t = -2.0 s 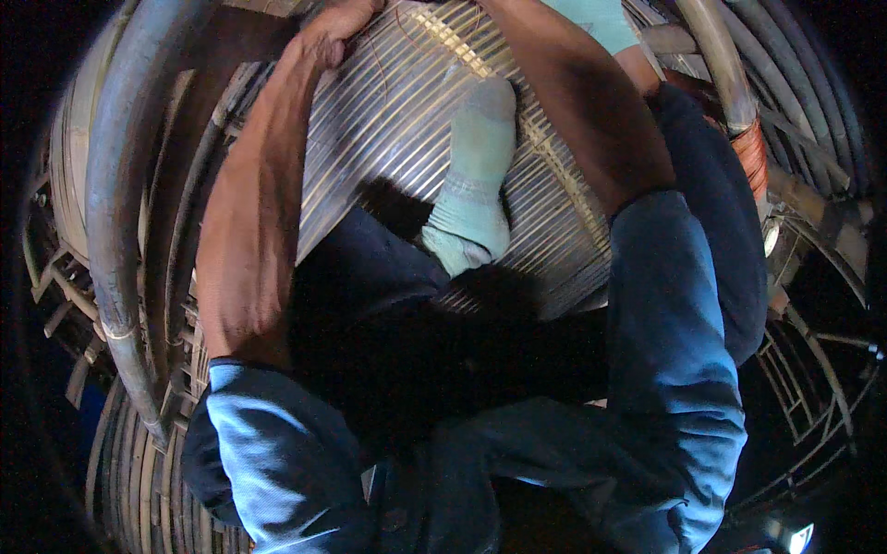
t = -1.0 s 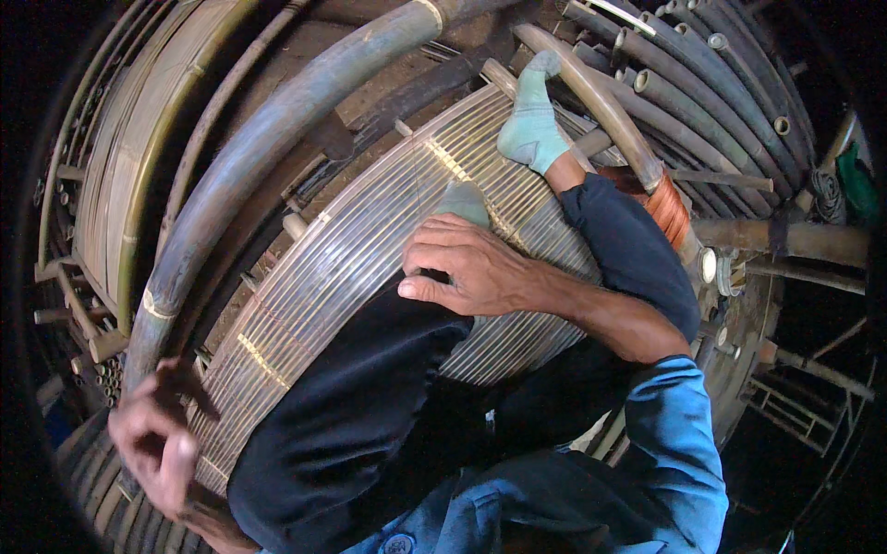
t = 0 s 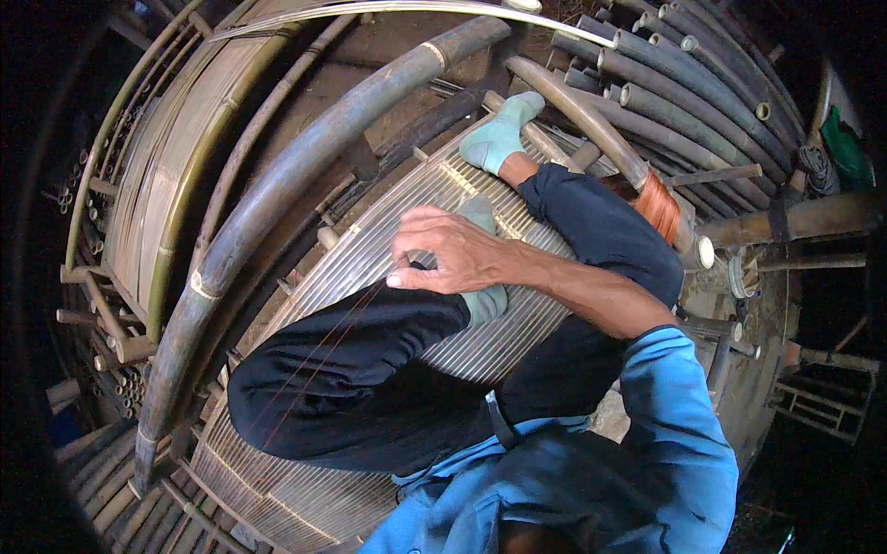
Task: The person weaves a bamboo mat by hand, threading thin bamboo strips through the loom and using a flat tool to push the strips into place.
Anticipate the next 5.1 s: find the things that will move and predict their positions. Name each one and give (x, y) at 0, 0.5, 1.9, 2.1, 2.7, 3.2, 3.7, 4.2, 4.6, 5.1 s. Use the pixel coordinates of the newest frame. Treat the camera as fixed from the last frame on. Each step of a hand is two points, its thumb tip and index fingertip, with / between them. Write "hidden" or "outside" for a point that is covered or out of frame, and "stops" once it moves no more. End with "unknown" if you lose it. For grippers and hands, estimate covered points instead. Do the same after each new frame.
long thin bamboo strip: hidden hidden (356, 8) (336, 12) (215, 367) (309, 330) (344, 296) (282, 349) (283, 341) (287, 341)
thin red string: (333, 339) (341, 368) hidden hidden hidden hidden hidden hidden hidden hidden
left hand: (102, 478)/(110, 467) (94, 476)/(105, 470) (195, 258)/(194, 266) (206, 231)/(204, 239) (135, 429)/(141, 402) (210, 431)/(215, 427) (198, 436)/(198, 426) (237, 390)/(245, 390) (243, 377)/(250, 379) (245, 378)/(252, 378)
right hand: (398, 287)/(410, 269) (388, 331)/(413, 312) (537, 30)/(545, 28) (565, 58)/(569, 63) (529, 150)/(538, 145) (460, 208)/(472, 198) (483, 195)/(498, 180) (511, 152)/(531, 148) (504, 151)/(527, 148) (502, 154)/(526, 149)

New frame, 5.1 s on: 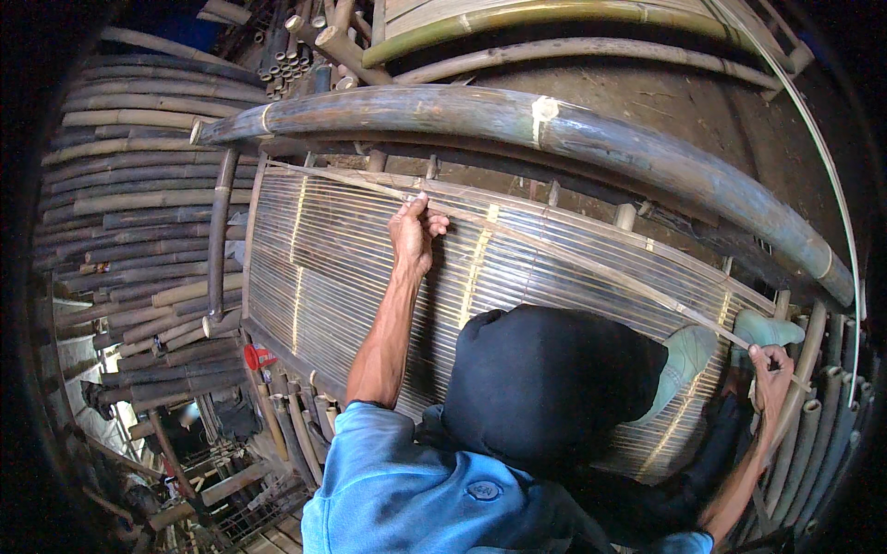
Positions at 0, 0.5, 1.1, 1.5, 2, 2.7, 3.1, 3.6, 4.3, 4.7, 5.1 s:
long thin bamboo strip: (506, 233) (512, 222) (644, 233) (648, 226) (619, 220) (588, 215) (573, 207) (595, 215) (562, 206) (548, 211) (561, 205)
thin red string: hidden hidden hidden hidden hidden hidden (534, 242) (548, 215) (545, 208) (534, 199) (547, 199)
left hand: (421, 194)/(426, 202) (393, 190)/(403, 200) (511, 203)/(508, 184) (481, 175)/(478, 162) (517, 181)/(510, 175) (533, 204)/(511, 195) (531, 210)/(524, 210) (544, 224)/(547, 196) (488, 179)/(473, 171) (538, 191)/(528, 186) (547, 196)/(542, 185)
right hand: (754, 349)/(762, 367) (743, 330)/(755, 347) (732, 278)/(756, 272) (727, 275)/(748, 271) (721, 266)/(736, 265) (657, 233)/(661, 237) (657, 233)/(667, 232) (549, 260)/(552, 193) (576, 201)/(571, 199) (547, 194)/(544, 194) (563, 200)/(568, 199)

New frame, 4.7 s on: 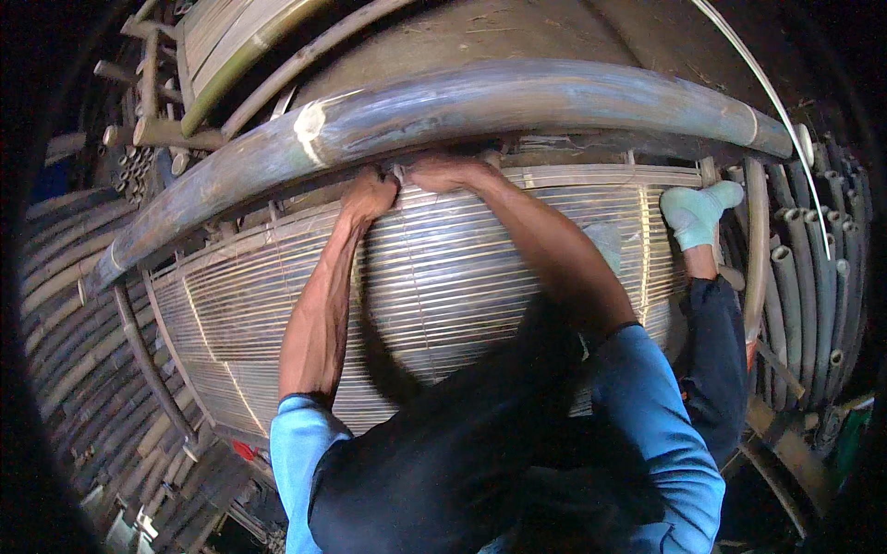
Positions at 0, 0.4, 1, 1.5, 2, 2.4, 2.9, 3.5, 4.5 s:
thin red string: (399, 180) (410, 176) (408, 181) (417, 221) (391, 208) (372, 225) (315, 250) (259, 302) (388, 195)
left hand: (397, 173)/(387, 170) (404, 178)/(396, 167) (413, 206)/(404, 170) (415, 233)/(402, 208) (330, 253)/(334, 251) (322, 286)/(318, 285) (203, 332)/(220, 317) (151, 443)/(171, 461) (377, 219)/(368, 215)
right hand: (406, 174)/(406, 171) (422, 173)/(429, 168) (417, 201)/(416, 192) (429, 214)/(424, 208) (451, 174)/(453, 167) (426, 172)/(439, 165) (430, 175)/(441, 171) (426, 173)/(436, 170) (414, 172)/(415, 173)

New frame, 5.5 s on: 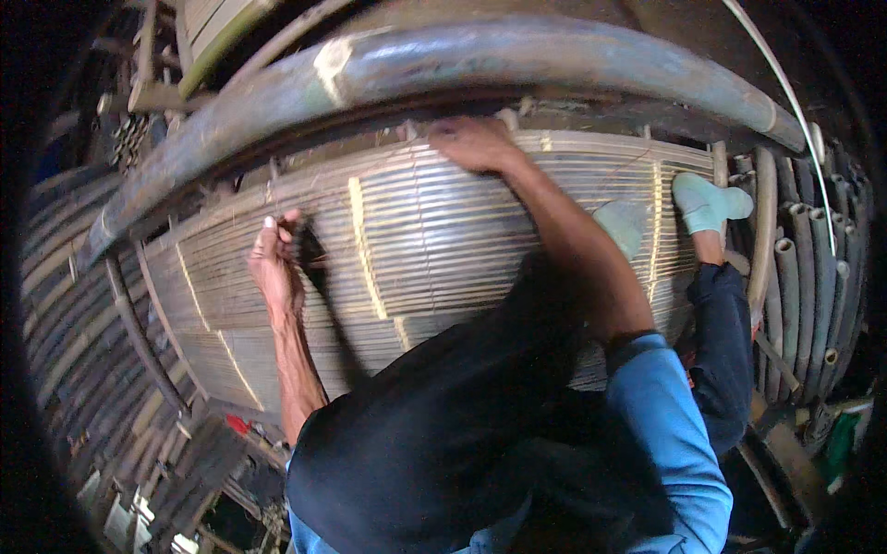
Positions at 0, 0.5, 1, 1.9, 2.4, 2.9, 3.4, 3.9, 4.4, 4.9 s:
thin red string: hidden hidden hidden hidden (688, 175) (666, 187) (662, 187) (651, 138) (578, 108) (664, 135)
thin red string: (353, 170) (414, 205) hidden hidden hidden hidden hidden hidden hidden hidden
left hand: (272, 217)/(285, 236) (360, 238)/(344, 234) (294, 213)/(282, 207) (542, 197)/(538, 183) (611, 150)/(603, 131) (667, 181)/(636, 154) (657, 152)/(637, 128) (582, 11)/(488, 1) outside (583, 98)/(613, 92)
right hand: (429, 138)/(432, 132) (587, 156)/(591, 149) (636, 163)/(647, 169) (629, 144)/(625, 143) (702, 187)/(697, 198) (661, 222)/(665, 218) (690, 290)/(681, 267) (649, 149)/(649, 141) (637, 136)/(647, 137) (697, 155)/(688, 148)

